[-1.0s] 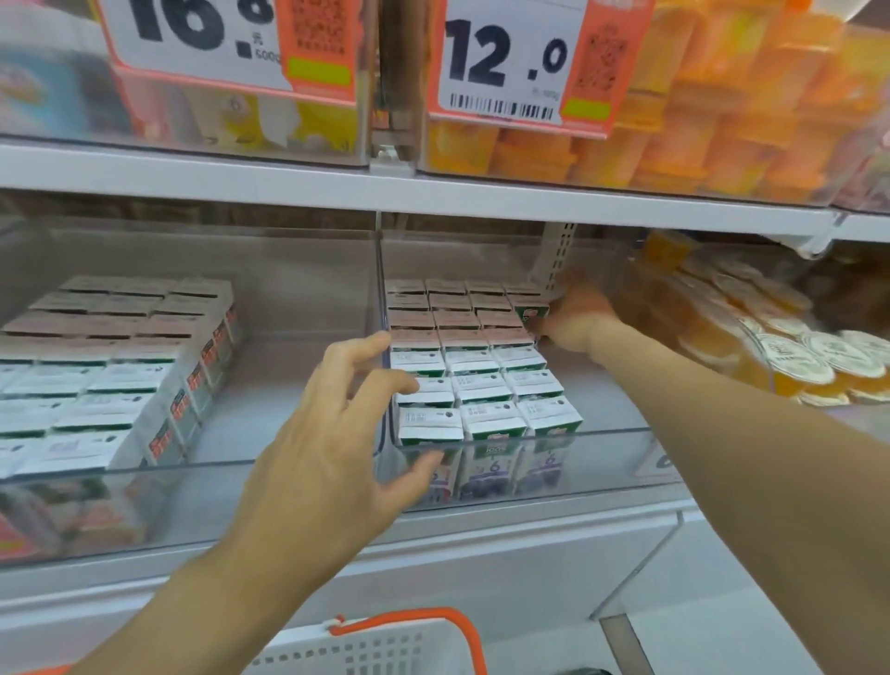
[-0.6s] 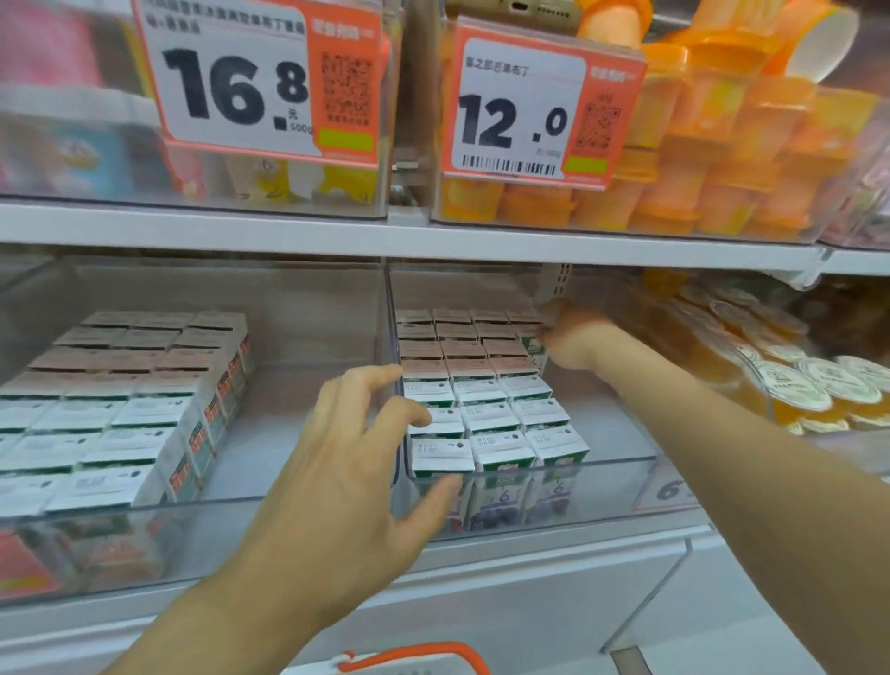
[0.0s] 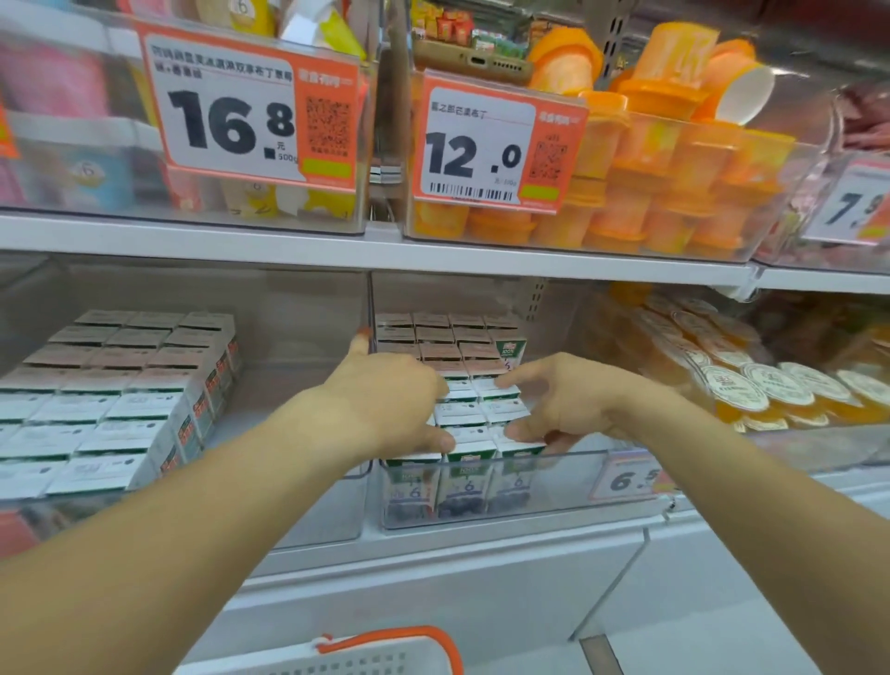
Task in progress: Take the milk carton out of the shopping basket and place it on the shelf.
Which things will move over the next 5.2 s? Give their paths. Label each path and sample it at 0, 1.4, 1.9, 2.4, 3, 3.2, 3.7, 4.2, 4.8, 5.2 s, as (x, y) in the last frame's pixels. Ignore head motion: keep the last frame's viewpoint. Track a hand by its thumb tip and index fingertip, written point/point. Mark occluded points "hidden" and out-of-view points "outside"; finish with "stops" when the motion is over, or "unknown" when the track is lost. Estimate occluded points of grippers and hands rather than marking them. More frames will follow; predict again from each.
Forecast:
left hand: (458, 435)/(429, 409) (135, 433)/(160, 392) (47, 453)/(81, 427) outside outside outside outside outside outside/(6, 340) outside/(6, 342)
right hand: (506, 431)/(491, 381) (179, 439)/(183, 374) (76, 429)/(134, 372) outside outside outside outside outside outside outside

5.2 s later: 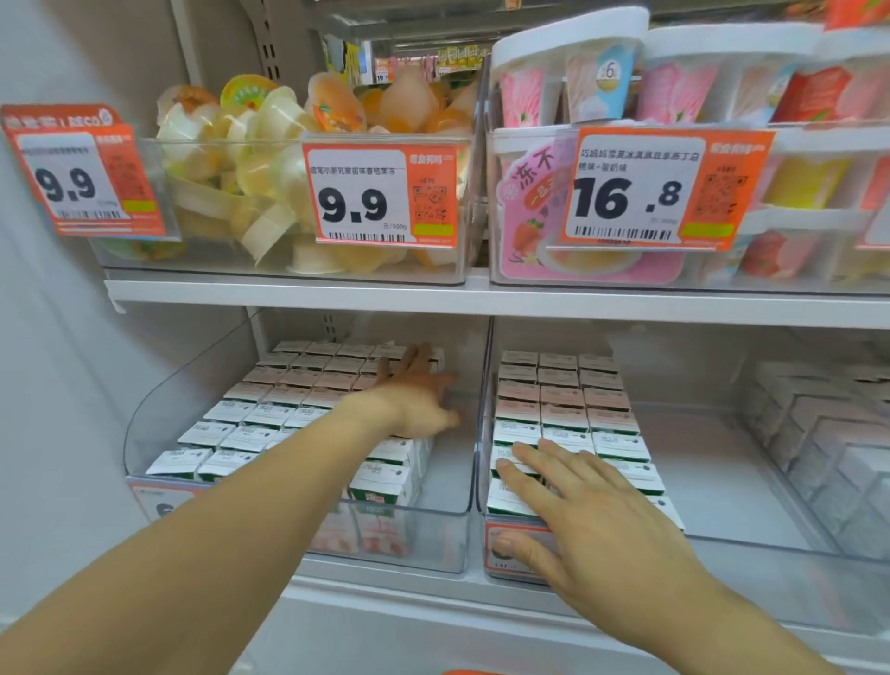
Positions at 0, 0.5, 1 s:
left hand: (455, 412)/(458, 375) (362, 411)/(357, 373) (324, 418)/(321, 385)
right hand: (505, 514)/(517, 487) (505, 525)/(526, 495) (539, 538)/(550, 486)

